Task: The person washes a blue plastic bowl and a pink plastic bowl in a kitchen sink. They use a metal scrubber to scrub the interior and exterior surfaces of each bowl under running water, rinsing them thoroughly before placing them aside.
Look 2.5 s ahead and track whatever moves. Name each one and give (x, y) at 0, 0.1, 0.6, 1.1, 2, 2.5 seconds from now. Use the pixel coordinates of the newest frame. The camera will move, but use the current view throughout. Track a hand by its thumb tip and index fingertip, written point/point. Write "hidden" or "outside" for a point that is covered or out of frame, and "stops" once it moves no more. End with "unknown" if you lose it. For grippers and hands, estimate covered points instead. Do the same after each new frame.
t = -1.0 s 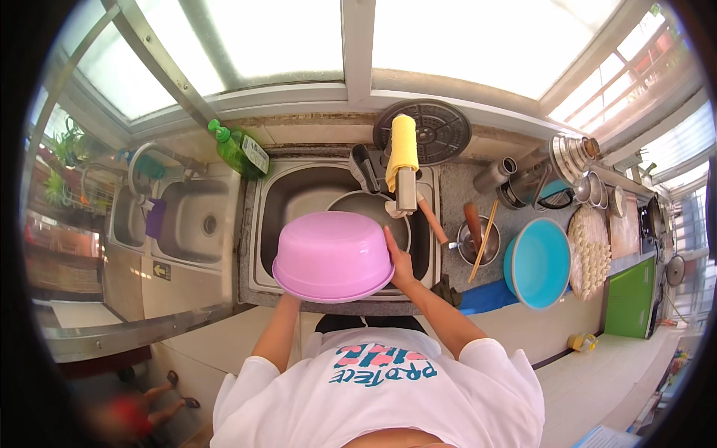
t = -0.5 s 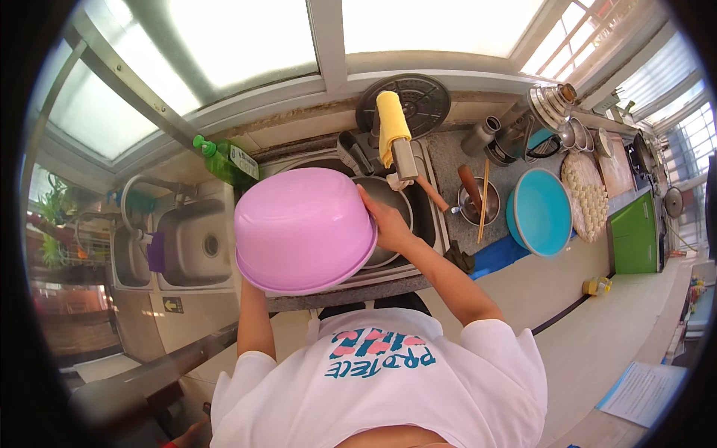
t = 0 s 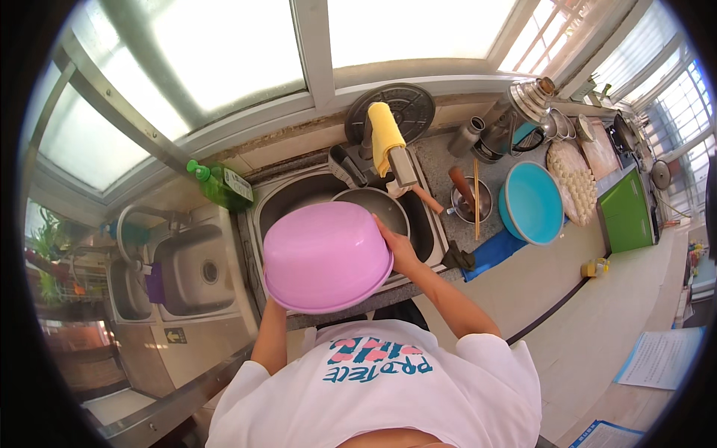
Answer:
pink plastic bowl: (327, 256) (327, 262) (337, 260) (403, 250) (544, 201) (538, 203)
left hand: (289, 258)/(291, 251) (290, 258)/(293, 252) (297, 264)/(299, 257) (346, 273)/(348, 260) (513, 211)/(506, 183) (466, 216)/(466, 204)
right hand: (378, 246)/(376, 215) (377, 245)/(376, 216) (384, 259)/(382, 232) (444, 266)/(445, 255) (544, 237)/(529, 244) (514, 237)/(507, 250)

